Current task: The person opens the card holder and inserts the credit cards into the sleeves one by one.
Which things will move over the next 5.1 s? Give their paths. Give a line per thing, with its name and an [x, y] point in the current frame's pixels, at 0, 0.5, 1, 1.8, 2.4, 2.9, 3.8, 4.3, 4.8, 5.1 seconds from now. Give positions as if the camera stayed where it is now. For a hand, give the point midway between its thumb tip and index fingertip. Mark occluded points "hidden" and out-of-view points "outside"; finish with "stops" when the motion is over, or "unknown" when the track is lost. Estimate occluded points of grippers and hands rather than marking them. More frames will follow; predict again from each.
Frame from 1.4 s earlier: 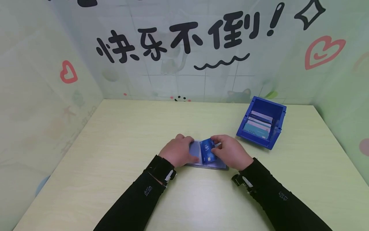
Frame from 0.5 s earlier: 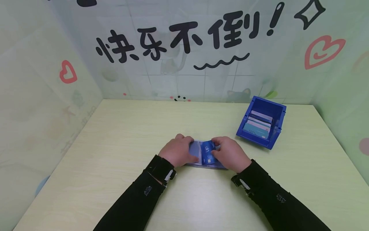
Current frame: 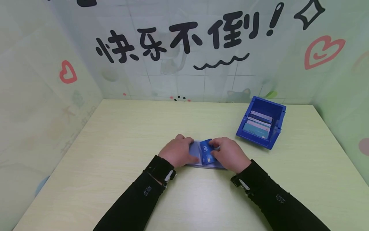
dark blue credit card: [208, 151] [206, 152] [202, 152] [198, 153] stops
teal credit card: [255, 131] [255, 131] [255, 131] [255, 131] [255, 131] [255, 131] [255, 131] [248, 128] stops
right hand: [206, 147] [206, 149] [204, 150] [200, 153] [200, 154] [198, 155] [226, 135] [245, 126] [243, 128] [243, 129]

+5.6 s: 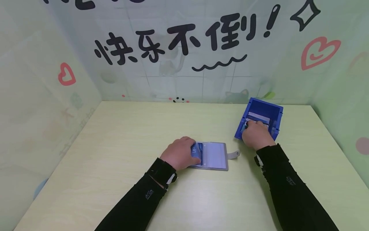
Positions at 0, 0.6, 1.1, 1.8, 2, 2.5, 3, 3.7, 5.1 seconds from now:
teal credit card: hidden hidden hidden [248, 126] [250, 120] [241, 123] [216, 137] [201, 146] [203, 154]
left hand: [195, 151] [195, 151] [195, 151] [195, 151] [195, 151] [197, 143] [201, 134] [195, 136] [198, 146]
right hand: [243, 126] [243, 127] [243, 129] [247, 121] [251, 116] [244, 112] [220, 126] [211, 142] [213, 146]

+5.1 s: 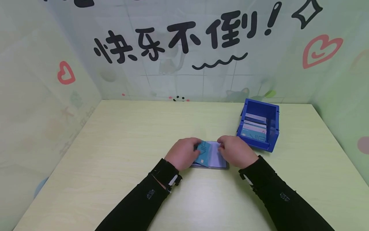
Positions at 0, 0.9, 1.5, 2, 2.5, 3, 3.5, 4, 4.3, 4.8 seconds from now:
teal credit card: [203, 153] [205, 151] [211, 152] [212, 154] [213, 155] [213, 154] [210, 148] [205, 149] [202, 149] [195, 151]
left hand: [199, 144] [200, 151] [202, 152] [204, 153] [205, 155] [205, 155] [206, 152] [197, 138] [196, 136] [190, 138]
right hand: [214, 145] [213, 145] [214, 143] [215, 141] [215, 141] [215, 138] [210, 139] [202, 144] [199, 147] [198, 149]

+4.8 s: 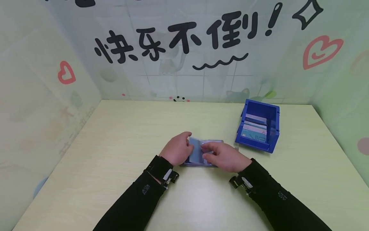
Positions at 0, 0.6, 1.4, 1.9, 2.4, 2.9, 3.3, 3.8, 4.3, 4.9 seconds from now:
teal credit card: [254, 135] [254, 135] [246, 133] hidden hidden hidden [248, 130] [250, 127] [215, 146] [209, 150]
left hand: [190, 138] [190, 144] [193, 150] [193, 150] [193, 150] [193, 150] [193, 150] [192, 148] stops
right hand: [199, 149] [241, 123] [246, 131] [247, 128] [246, 128] [245, 126] [247, 124] [249, 116] [215, 136] [209, 142]

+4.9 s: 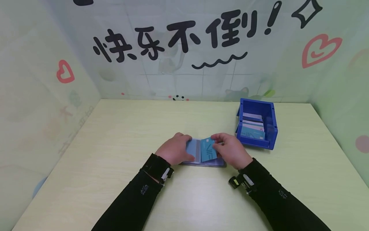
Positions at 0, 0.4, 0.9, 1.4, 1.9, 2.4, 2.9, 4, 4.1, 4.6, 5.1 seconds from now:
teal credit card: [209, 150] [208, 150] [207, 151] [203, 150] [200, 150] [198, 151] stops
right hand: [209, 141] [208, 143] [207, 144] [205, 145] [204, 147] [202, 148] [200, 149] [207, 141] [210, 140] [244, 121] [242, 129]

